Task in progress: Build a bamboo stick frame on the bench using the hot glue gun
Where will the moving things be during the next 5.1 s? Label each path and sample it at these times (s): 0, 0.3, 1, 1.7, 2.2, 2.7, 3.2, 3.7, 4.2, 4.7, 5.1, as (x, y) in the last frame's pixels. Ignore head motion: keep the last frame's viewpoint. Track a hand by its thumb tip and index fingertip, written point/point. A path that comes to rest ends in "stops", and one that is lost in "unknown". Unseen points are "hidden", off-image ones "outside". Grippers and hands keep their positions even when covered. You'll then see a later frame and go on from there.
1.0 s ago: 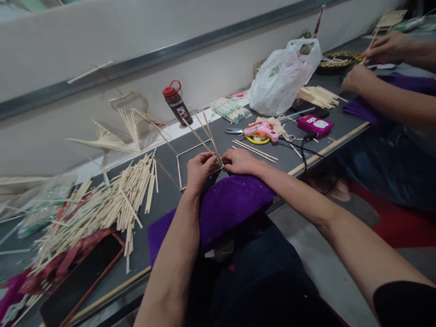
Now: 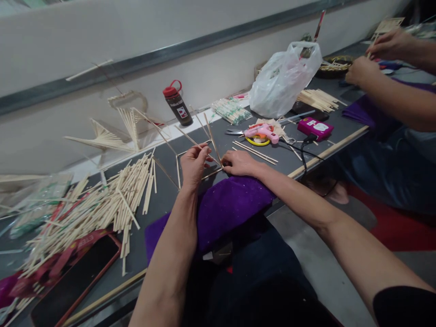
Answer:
thin bamboo stick: (200, 147) (203, 143) (206, 142) (204, 140) (207, 141) (205, 140) (205, 140) (206, 140) (203, 143) (202, 143) (206, 145)
left hand: (209, 147)/(208, 146) (203, 135)/(207, 137) (204, 133)/(209, 135) (204, 136)/(209, 136) (205, 133)/(210, 134) (205, 133)/(209, 135) (204, 133)/(209, 135) (205, 133)/(210, 136) (204, 138)/(204, 137) (202, 137)/(201, 138) (204, 137)/(205, 138)
right hand: (225, 168)/(222, 166) (225, 168)/(223, 166) (226, 168)/(223, 167) (226, 163)/(222, 163) (203, 113)/(200, 111) (188, 104)/(186, 104) (186, 106)/(186, 105) (187, 107)/(187, 104) (187, 108)/(190, 104) (187, 108)/(192, 106) (193, 113)/(194, 109)

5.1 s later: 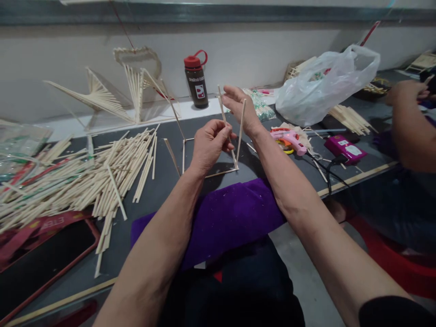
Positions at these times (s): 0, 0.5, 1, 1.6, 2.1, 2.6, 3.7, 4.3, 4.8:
left hand: (229, 128)/(230, 130) (231, 135)/(232, 139) (233, 145)/(235, 149) (234, 146)/(235, 150) (231, 146)/(232, 150) (221, 115)/(222, 114) (224, 96)/(220, 88) (228, 97)/(223, 90) (229, 98)/(224, 92)
right hand: (220, 95)/(220, 90) (245, 161)/(242, 158) (241, 169)/(240, 167) (240, 168)/(238, 167) (228, 124)/(225, 122) (218, 120)/(225, 126) (215, 96)/(212, 93) (222, 99)/(216, 97) (224, 102)/(216, 101)

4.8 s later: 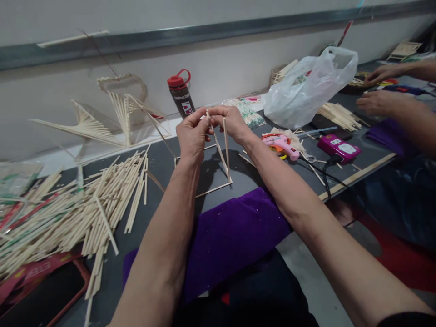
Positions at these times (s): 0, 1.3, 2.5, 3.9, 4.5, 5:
pink hot glue gun: (281, 144) (281, 144) (281, 144) (245, 109) (239, 107) (239, 107)
left hand: (213, 114)/(208, 109) (213, 114)/(209, 109) (212, 116)/(208, 110) (212, 124)/(207, 110) stops
right hand: (210, 119)/(202, 118) (208, 121)/(203, 121) (249, 117)/(244, 117) (245, 112)/(251, 117) (241, 105)/(248, 112) (239, 103)/(249, 112)

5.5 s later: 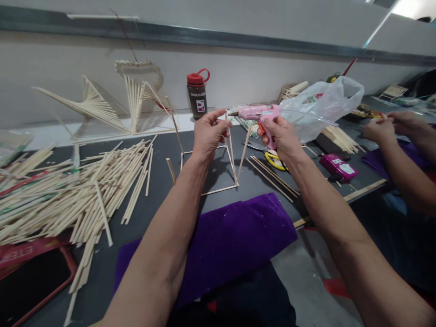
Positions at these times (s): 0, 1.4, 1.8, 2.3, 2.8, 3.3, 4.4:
pink hot glue gun: (262, 115) (282, 122) (285, 148) (294, 153) stops
right hand: (263, 114)/(266, 122) (279, 123)/(282, 129) (284, 150)/(290, 153) (237, 121)/(229, 114) (223, 120)/(220, 120) (222, 122)/(220, 123) (220, 123)/(219, 124)

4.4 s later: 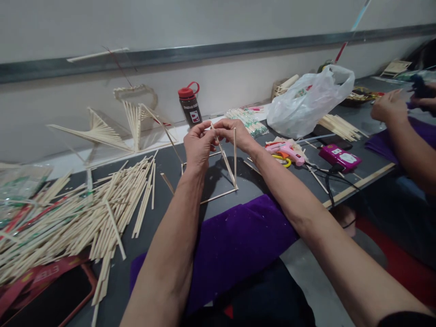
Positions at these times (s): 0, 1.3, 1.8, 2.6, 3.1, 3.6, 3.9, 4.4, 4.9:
right hand: (211, 132)/(211, 132) (214, 133)/(212, 133) (215, 132)/(212, 132) (216, 139)/(213, 133) stops

